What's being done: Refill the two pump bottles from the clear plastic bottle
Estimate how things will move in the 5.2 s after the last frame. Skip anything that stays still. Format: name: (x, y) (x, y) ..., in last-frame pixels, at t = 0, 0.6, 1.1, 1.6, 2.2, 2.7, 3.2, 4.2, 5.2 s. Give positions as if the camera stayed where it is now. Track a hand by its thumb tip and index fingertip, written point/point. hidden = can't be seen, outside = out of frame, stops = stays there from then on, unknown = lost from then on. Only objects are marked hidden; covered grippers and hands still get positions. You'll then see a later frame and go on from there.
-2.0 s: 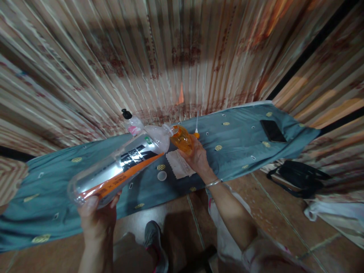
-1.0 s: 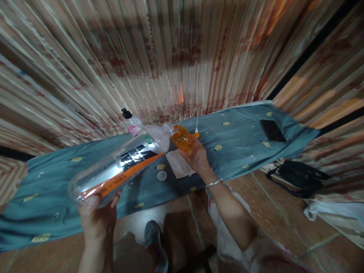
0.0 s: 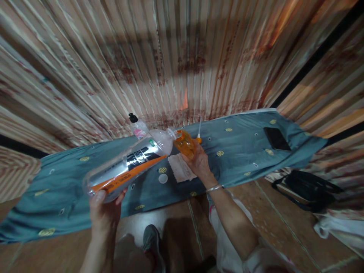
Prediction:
left hand: (108, 187)/(108, 179) (107, 189)/(109, 181) (107, 189)/(109, 182) (109, 188)/(109, 180) (110, 187)/(112, 182) (105, 189)/(105, 186) unknown

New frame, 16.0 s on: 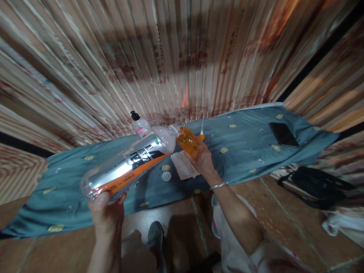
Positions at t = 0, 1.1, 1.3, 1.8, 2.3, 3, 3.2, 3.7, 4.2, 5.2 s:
left hand: (111, 188)/(109, 178) (112, 188)/(108, 180) (111, 188)/(108, 180) (110, 188)/(107, 181) (111, 188)/(107, 180) (110, 187)/(107, 182) (108, 187)/(106, 182) (106, 192)/(107, 177) (113, 192)/(105, 177) (111, 192)/(105, 182)

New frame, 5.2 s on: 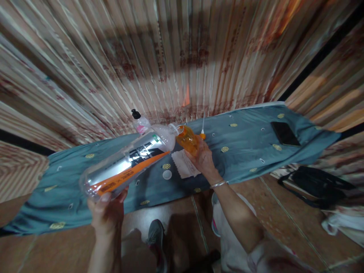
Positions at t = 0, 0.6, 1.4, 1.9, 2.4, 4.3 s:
large clear plastic bottle with silver and orange label: (129, 162) (129, 162) (130, 162) (130, 162) (129, 162) (135, 157)
left hand: (112, 190)/(106, 180) (112, 189)/(108, 179) (114, 187)/(109, 178) (113, 187)/(108, 179) (113, 187)/(109, 178) (110, 184)/(104, 173)

